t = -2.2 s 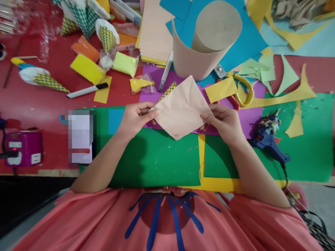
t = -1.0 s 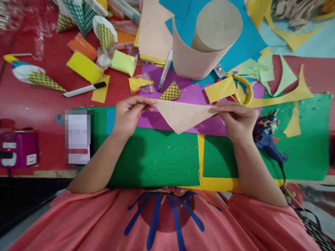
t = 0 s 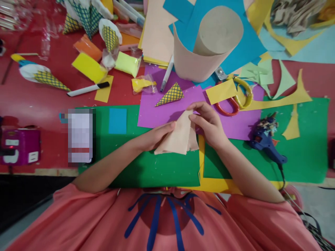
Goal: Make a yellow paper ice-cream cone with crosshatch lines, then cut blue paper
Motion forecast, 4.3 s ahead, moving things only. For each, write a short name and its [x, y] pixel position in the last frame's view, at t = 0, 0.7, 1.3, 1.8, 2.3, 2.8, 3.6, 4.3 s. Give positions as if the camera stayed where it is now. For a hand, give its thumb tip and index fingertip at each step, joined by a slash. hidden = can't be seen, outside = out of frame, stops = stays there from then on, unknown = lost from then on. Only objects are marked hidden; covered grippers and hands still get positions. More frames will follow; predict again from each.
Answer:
beige tissue sheet: [178, 136] [169, 119] [169, 119] [170, 119] [170, 119] [176, 116] [177, 125] [174, 128]
left hand: [177, 122]/[189, 127] [165, 111]/[169, 107] [173, 115]/[172, 109] [173, 116]/[172, 109] [172, 116]/[171, 110] [172, 116]/[170, 112] [168, 117]/[170, 114] [170, 119]/[170, 115]
right hand: [189, 116]/[188, 109] [183, 127]/[185, 129] [181, 128]/[186, 130] [181, 129]/[188, 129] [182, 126]/[185, 127] [191, 118]/[196, 117] [197, 117]/[193, 115] [201, 121]/[191, 121]

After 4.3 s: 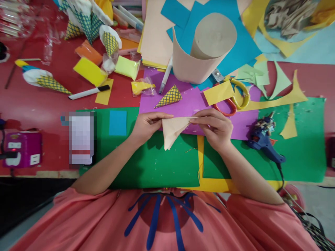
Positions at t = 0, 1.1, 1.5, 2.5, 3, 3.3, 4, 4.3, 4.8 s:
beige tissue sheet: [173, 129] [184, 124] [183, 122] [187, 130] [183, 123] [189, 114] [206, 103] [200, 121] [187, 124]
yellow crosshatched paper cone: [171, 97] [171, 97] [171, 97] [171, 97] [171, 97] [171, 97] [176, 106] [180, 117] [181, 124]
left hand: [168, 120]/[169, 117] [176, 124]/[177, 119] [177, 126]/[176, 120] [174, 126]/[176, 122] [170, 124]/[177, 123] [169, 120]/[173, 108] [172, 113]/[178, 100] [178, 125]/[181, 110] [177, 127]/[181, 119]
right hand: [200, 121]/[189, 122] [180, 128]/[184, 120] [180, 127]/[180, 119] [187, 124]/[180, 121] [182, 129]/[180, 116] [190, 119]/[192, 111] [209, 107]/[212, 106] [206, 125]/[206, 123] [188, 126]/[186, 125]

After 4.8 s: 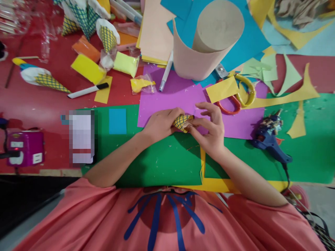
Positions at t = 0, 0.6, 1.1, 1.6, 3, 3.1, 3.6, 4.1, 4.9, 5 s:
yellow crosshatched paper cone: [182, 123] [184, 127] [202, 111] [198, 115] [177, 125] [178, 126] [178, 125] [175, 125] stops
left hand: [178, 126]/[182, 117] [176, 126]/[182, 119] [178, 109]/[177, 103] [180, 111]/[176, 108] [179, 125]/[175, 125] [180, 126]/[176, 124] [180, 127]/[177, 124] [179, 128]/[173, 125] [177, 125]/[173, 123] [178, 124]/[174, 122]
right hand: [189, 125]/[188, 125] [187, 129]/[187, 135] [201, 112]/[201, 107] [196, 118]/[193, 113] [182, 143]/[173, 129] [180, 144]/[173, 129] [175, 143]/[171, 129] [178, 141]/[173, 128] stops

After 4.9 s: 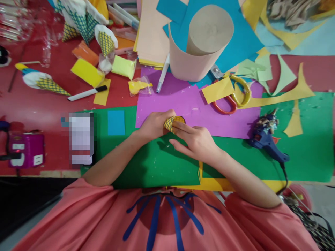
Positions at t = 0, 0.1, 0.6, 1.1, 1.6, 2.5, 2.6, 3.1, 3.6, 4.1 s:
left hand: [174, 125]/[170, 123] [175, 125]/[171, 123] [175, 127]/[171, 124] [179, 124]/[173, 123] [180, 123]/[175, 116] [175, 121]/[175, 116] [174, 120]/[175, 117] [176, 123]/[171, 120] [177, 121]/[173, 114] [171, 122]/[173, 112]
right hand: [171, 141]/[167, 128] [172, 141]/[168, 128] [174, 142]/[173, 131] [171, 141]/[171, 123] [178, 139]/[177, 127] [174, 134]/[169, 123] [173, 135]/[169, 124] [170, 140]/[167, 128] [170, 139]/[167, 128] [172, 134]/[169, 129]

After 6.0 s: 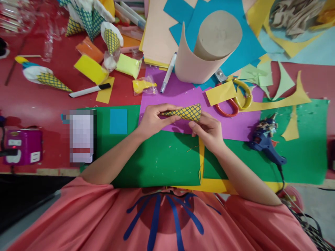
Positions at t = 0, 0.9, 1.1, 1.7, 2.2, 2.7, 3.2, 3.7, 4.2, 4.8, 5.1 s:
beige tissue sheet: hidden hidden hidden hidden [174, 107] [164, 103] hidden hidden hidden hidden hidden
yellow crosshatched paper cone: [187, 113] [193, 110] [194, 109] [183, 113] [175, 106] [167, 104] [155, 96] stops
beige tissue roll: [208, 47] [208, 47] [208, 47] [208, 47] [208, 48] [230, 62] [200, 120] [199, 124] [204, 116] [260, 62] [219, 46]
beige tissue sheet: hidden hidden hidden hidden hidden hidden hidden hidden [183, 128] [188, 113] [185, 130]
left hand: [181, 118]/[181, 109] [179, 119]/[182, 107] [176, 113]/[179, 109] [179, 119]/[183, 105] [172, 116]/[173, 101] [163, 109]/[164, 99] [182, 124]/[183, 91] [177, 108]/[163, 118] [180, 108]/[165, 117] [177, 107]/[165, 118] [178, 118]/[165, 125]
right hand: [189, 123]/[189, 131] [199, 111]/[201, 123] [201, 110]/[203, 121] [187, 117]/[184, 117] [202, 82]/[232, 34] [219, 74]/[234, 46] [212, 107]/[195, 108] [207, 118]/[195, 106] [216, 105]/[193, 107] [287, 53]/[260, 51] [208, 59]/[232, 34]

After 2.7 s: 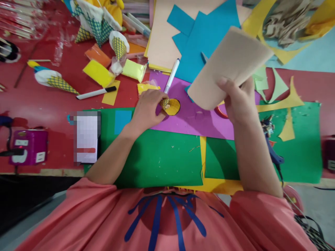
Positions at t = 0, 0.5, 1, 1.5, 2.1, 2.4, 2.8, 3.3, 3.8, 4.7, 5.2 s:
yellow crosshatched paper cone: [170, 106] [160, 98] [160, 98] [160, 98] [160, 98] [160, 98] [160, 98] [160, 98] [160, 98] [181, 120] [178, 124]
beige tissue roll: [229, 68] [202, 120] [202, 124] [206, 117] [256, 68] [219, 54] [212, 56] [203, 58] stops
beige tissue sheet: hidden hidden hidden [187, 128] [191, 114] [188, 130] [175, 130] [174, 130] [224, 111] [208, 114] [189, 117]
left hand: [166, 110]/[167, 102] [186, 124]/[187, 94] [181, 110]/[167, 119] [184, 109]/[169, 117] [181, 109]/[169, 118] [182, 119]/[169, 125] [178, 114]/[174, 119] [177, 111]/[175, 117] [156, 103]/[162, 85] [175, 127]/[183, 111] unknown
right hand: [220, 79]/[233, 54] [214, 109]/[197, 109] [209, 118]/[197, 108] [217, 106]/[195, 108] [279, 61]/[255, 58] [209, 65]/[231, 44] unknown

